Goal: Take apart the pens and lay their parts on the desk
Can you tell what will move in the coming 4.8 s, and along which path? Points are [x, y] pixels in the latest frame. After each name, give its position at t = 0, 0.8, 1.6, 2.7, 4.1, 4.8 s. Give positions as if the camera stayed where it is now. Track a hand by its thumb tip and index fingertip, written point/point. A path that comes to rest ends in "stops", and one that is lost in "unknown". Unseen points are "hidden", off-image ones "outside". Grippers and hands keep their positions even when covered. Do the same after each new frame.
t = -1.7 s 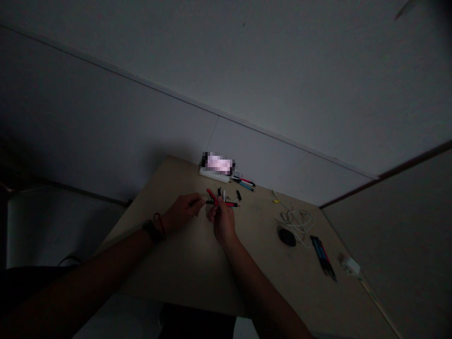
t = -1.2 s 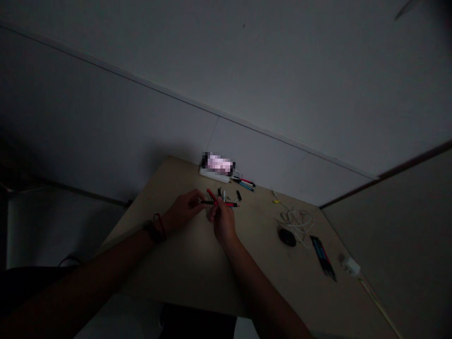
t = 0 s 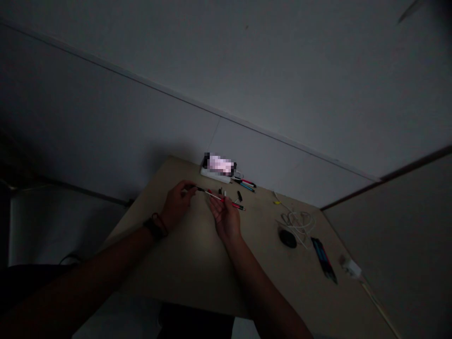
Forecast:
red pen barrel: [234, 204] [238, 204] [235, 203] [226, 201] hidden [204, 198]
black pen grip: [200, 189] [196, 186] [194, 190] [198, 196] hidden [201, 211]
left hand: [197, 189]/[196, 187] [192, 184]/[193, 182] [196, 192]/[198, 189] [198, 200]/[203, 197] stops
right hand: [225, 197]/[220, 197] [229, 196]/[224, 198] [226, 196]/[221, 198] [222, 197]/[220, 195] [209, 202]/[207, 203] [207, 204]/[205, 205]

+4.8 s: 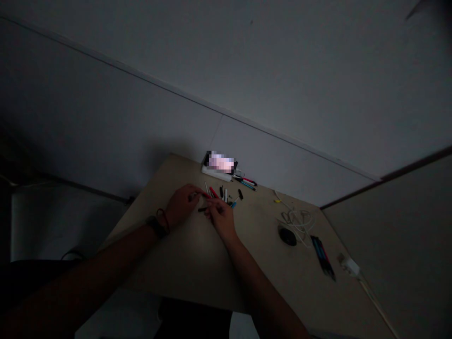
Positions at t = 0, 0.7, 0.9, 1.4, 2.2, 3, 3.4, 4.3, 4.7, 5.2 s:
left hand: [199, 195]/[204, 194] [203, 197]/[207, 197] [208, 199]/[208, 209] [215, 215]/[213, 230] [213, 220]/[212, 233] [214, 223]/[210, 236] [216, 223]/[211, 234] [212, 208]/[214, 219] [203, 191]/[205, 197] [203, 189]/[207, 196]
right hand: [208, 202]/[206, 203] [207, 202]/[204, 207] [214, 200]/[210, 207] [212, 202]/[207, 213] [212, 202]/[204, 215] unknown

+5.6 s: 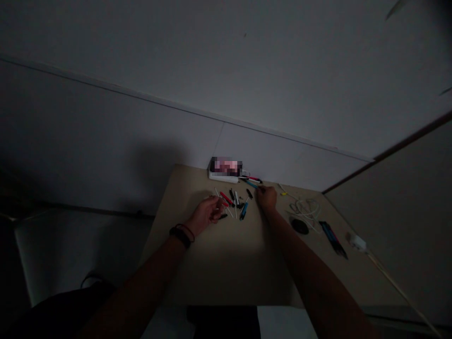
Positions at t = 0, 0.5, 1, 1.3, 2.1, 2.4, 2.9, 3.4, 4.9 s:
blue pen barrel: [254, 186] [264, 192] [270, 224] [252, 239] [240, 237] [239, 239] [241, 240] [242, 245] [247, 256]
left hand: [219, 199]/[223, 205] [223, 201]/[225, 208] [231, 214]/[227, 213] [229, 225]/[225, 217] [226, 230]/[223, 236] [225, 231]/[218, 244] [224, 228]/[216, 242] [222, 224]/[217, 237] [225, 238]/[219, 250]
right hand: [258, 189]/[258, 187] [270, 197]/[266, 197] [275, 227]/[266, 229] [257, 239]/[249, 244] [241, 239]/[236, 239] [242, 236]/[237, 237] [243, 239]/[238, 240] [244, 246]/[239, 248] [252, 250]/[248, 260]

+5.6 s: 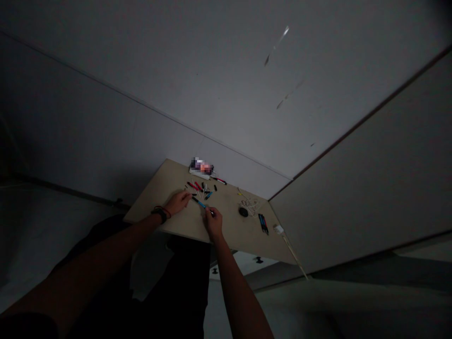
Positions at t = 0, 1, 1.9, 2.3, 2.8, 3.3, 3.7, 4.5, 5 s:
left hand: [192, 195]/[189, 202] [192, 194]/[187, 205] [193, 196]/[188, 204] [193, 196]/[187, 206] [193, 195]/[186, 206] [191, 194]/[186, 204] [189, 193]/[186, 201] [189, 198]/[188, 193] [191, 199]/[193, 199]

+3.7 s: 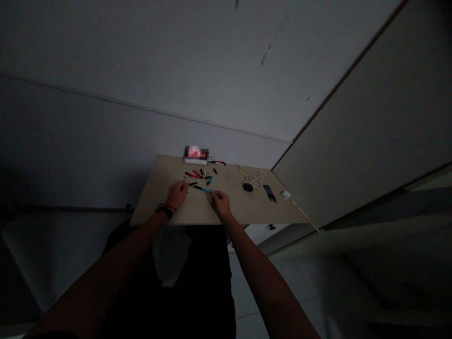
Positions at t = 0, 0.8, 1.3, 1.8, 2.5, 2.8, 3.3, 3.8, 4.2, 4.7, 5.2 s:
left hand: [188, 184]/[187, 192] [189, 189]/[188, 183] [192, 189]/[194, 188] [194, 193]/[196, 192] [196, 193]/[199, 192] [195, 193]/[196, 197] [198, 194]/[198, 193] [198, 194]/[197, 193] [198, 194]/[198, 194] [198, 193]/[198, 196] [197, 192]/[196, 198]

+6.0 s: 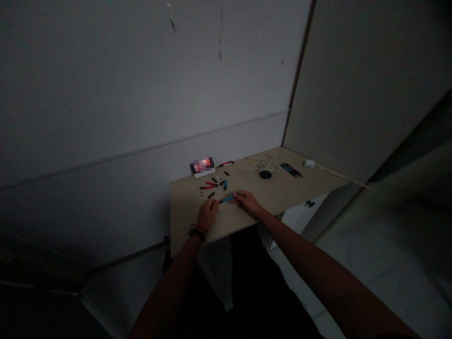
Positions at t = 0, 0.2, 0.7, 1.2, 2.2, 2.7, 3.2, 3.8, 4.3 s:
blue pen barrel: [229, 198] [229, 198] [229, 198] [229, 197] [230, 197] [230, 198] [231, 197] [237, 189] [232, 188]
white ink refill with black grip: hidden hidden hidden hidden hidden hidden [219, 201] [217, 196] [209, 191]
left hand: [217, 202]/[218, 208] [220, 205]/[215, 204] [216, 201]/[216, 211] [220, 204]/[216, 205] [217, 203]/[217, 210] [221, 205]/[216, 203] [215, 202]/[216, 212] [210, 198]/[211, 205] [207, 196]/[205, 197]
right hand: [232, 194]/[232, 199] [232, 194]/[232, 199] [232, 194]/[233, 199] [233, 194]/[233, 198] [233, 193]/[234, 197] [234, 192]/[234, 197] [234, 193]/[234, 197] [242, 188]/[243, 191] [232, 190]/[237, 190]

